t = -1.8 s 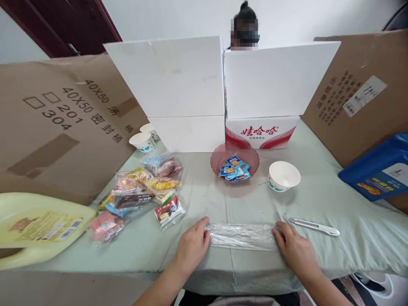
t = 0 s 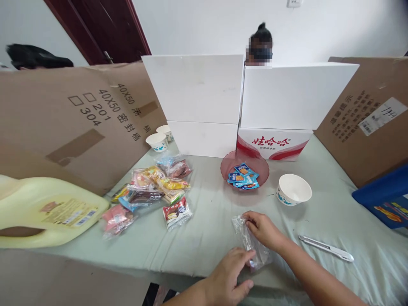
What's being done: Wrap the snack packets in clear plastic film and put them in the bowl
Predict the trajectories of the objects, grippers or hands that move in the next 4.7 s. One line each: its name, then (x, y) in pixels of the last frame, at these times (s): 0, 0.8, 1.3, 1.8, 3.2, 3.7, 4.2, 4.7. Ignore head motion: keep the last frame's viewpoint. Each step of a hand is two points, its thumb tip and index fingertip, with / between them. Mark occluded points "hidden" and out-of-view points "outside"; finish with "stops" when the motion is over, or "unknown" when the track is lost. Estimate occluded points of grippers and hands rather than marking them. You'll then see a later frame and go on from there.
clear plastic film sheet: (251, 244) (250, 251) (253, 249) (243, 240) (293, 180) hidden hidden hidden
clear plastic film sheet: (179, 219) (179, 219) (179, 219) (179, 219) (179, 219) (179, 219) (185, 216) (246, 229)
red and white snack packet: (177, 212) (177, 212) (177, 212) (177, 212) (177, 212) (177, 212) (182, 211) (245, 228)
white utility knife: (326, 248) (326, 248) (326, 248) (326, 248) (326, 248) (326, 248) (326, 248) (317, 246)
left hand: (250, 287)/(255, 254) (247, 247)/(245, 248) (245, 248)/(246, 247) (232, 241)/(240, 220) (232, 236)/(235, 238) (234, 242)/(237, 240) (181, 220)/(180, 205) (242, 222)/(240, 217)
right hand: (249, 222)/(241, 222) (243, 220)/(236, 213) (259, 287)/(244, 276) (245, 229)/(241, 228) (296, 192)/(288, 189) (280, 192)/(281, 189) (305, 219)/(302, 211) (312, 245)/(304, 238)

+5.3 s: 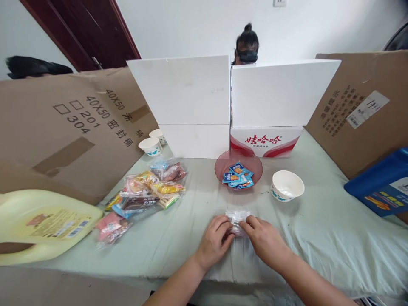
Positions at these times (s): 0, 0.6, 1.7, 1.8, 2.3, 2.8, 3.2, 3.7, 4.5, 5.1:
clear plastic film sheet: (238, 220) (245, 224) (257, 226) (259, 226) (244, 243) (240, 242) (228, 236) (244, 244) (238, 243) (237, 243)
red and white snack packet: (237, 224) (245, 226) (243, 229) (242, 229) (242, 229) (240, 218) (228, 166) (233, 167) stops
white utility knife: (252, 228) (316, 241) stops
left hand: (232, 233)/(235, 228) (239, 221)/(242, 221) (222, 226)/(227, 225) (223, 228)/(228, 228) (226, 262)/(233, 260) (234, 225)/(242, 214) (223, 165)/(221, 161) (240, 248)/(242, 218) (228, 229)/(231, 214) (193, 276)/(198, 282)
right hand: (257, 232)/(241, 224) (278, 234)/(273, 228) (287, 231)/(284, 229) (293, 232)/(289, 229) (255, 251)/(256, 259) (254, 251)/(252, 221) (252, 250)/(251, 225) (261, 252)/(261, 236) (253, 223)/(261, 204) (282, 283)/(277, 282)

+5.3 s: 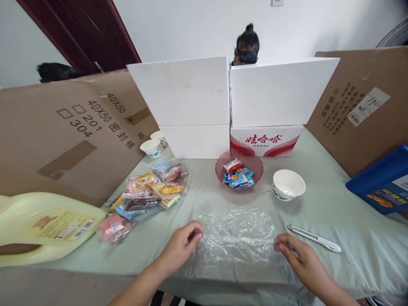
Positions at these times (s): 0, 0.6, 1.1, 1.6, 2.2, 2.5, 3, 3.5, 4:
clear plastic film sheet: (236, 238) (236, 236) (242, 239) (231, 241) (232, 239) (232, 239) (245, 239) (232, 242) (242, 242)
left hand: (199, 235)/(201, 239) (214, 226)/(216, 226) (239, 260)/(241, 226) (210, 225)/(206, 212) (199, 220)/(201, 223) (200, 219)/(201, 221) (240, 252)/(245, 227) (197, 236)/(200, 219) (202, 257)/(206, 260)
right hand: (279, 244)/(273, 244) (257, 224)/(260, 213) (264, 223)/(262, 213) (256, 225)/(260, 214) (262, 221)/(262, 211) (263, 222)/(262, 211) (270, 215)/(269, 213) (261, 258)/(260, 227) (285, 274)/(279, 272)

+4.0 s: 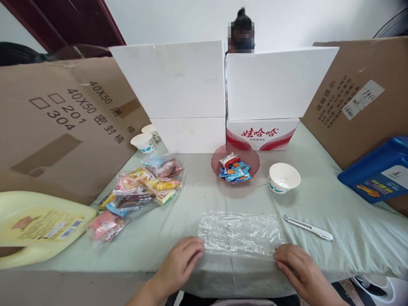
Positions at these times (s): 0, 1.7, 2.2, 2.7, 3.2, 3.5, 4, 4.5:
clear plastic film sheet: (239, 234) (252, 246) (243, 231) (245, 237) (248, 232) (247, 238) (244, 233) (238, 226)
left hand: (200, 250)/(204, 253) (242, 262)/(257, 255) (237, 253)/(247, 237) (243, 234)/(241, 230) (238, 228)/(245, 227) (242, 236)/(247, 227) (237, 232)/(246, 218) (233, 227)/(239, 215)
right hand: (281, 262)/(275, 261) (278, 288)/(269, 291) (243, 210)/(241, 210) (242, 211)/(239, 207) (251, 270)/(242, 257) (253, 268)/(249, 256) (249, 249)/(245, 254) (241, 218)/(240, 220)

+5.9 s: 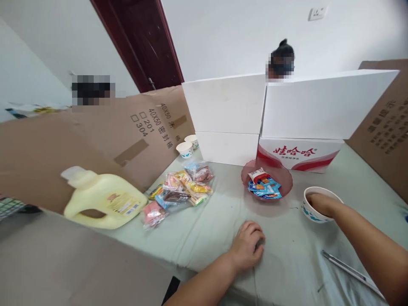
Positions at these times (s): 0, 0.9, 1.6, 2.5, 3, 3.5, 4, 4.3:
clear plastic film sheet: hidden (254, 230) (273, 240) (259, 223) (263, 239) (263, 249) (263, 246) (273, 244)
yellow snack packet: (198, 187) (253, 231) (267, 238) (261, 233) (261, 237) (264, 224) (258, 183) (258, 183)
white utility knife: (352, 272) (346, 267) (289, 245) (368, 284) stops
left hand: (261, 249)/(267, 241) (248, 217)/(247, 209) (266, 247)/(264, 228) (248, 230)/(252, 226) (241, 274)/(244, 272) (261, 222)/(265, 211) (259, 235)/(263, 220) (235, 251)/(241, 237)
right hand: (302, 202)/(305, 202) (350, 273)/(339, 263) (302, 256)/(288, 247) (268, 230)/(264, 222) (273, 288)/(269, 287) (276, 242)/(272, 228) (277, 245)/(275, 228) (309, 261)/(304, 246)

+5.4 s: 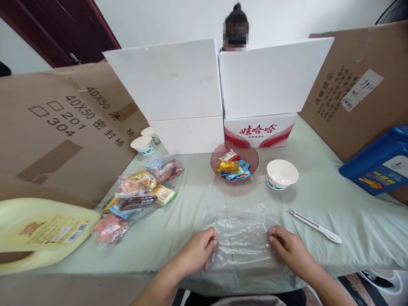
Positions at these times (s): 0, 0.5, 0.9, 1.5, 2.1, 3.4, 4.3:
clear plastic film sheet: (240, 238) (241, 229) (239, 227) (237, 223) (239, 220) (235, 224) (239, 227)
left hand: (216, 239)/(215, 246) (217, 232)/(220, 236) (213, 222)/(216, 225) (204, 219)/(206, 216) (212, 206)/(216, 201) (197, 209)/(200, 210) (207, 256)/(213, 256)
right hand: (269, 235)/(267, 238) (262, 225)/(267, 225) (267, 219)/(266, 213) (270, 213)/(266, 209) (268, 202)/(263, 197) (240, 237)/(234, 214) (276, 257)/(268, 236)

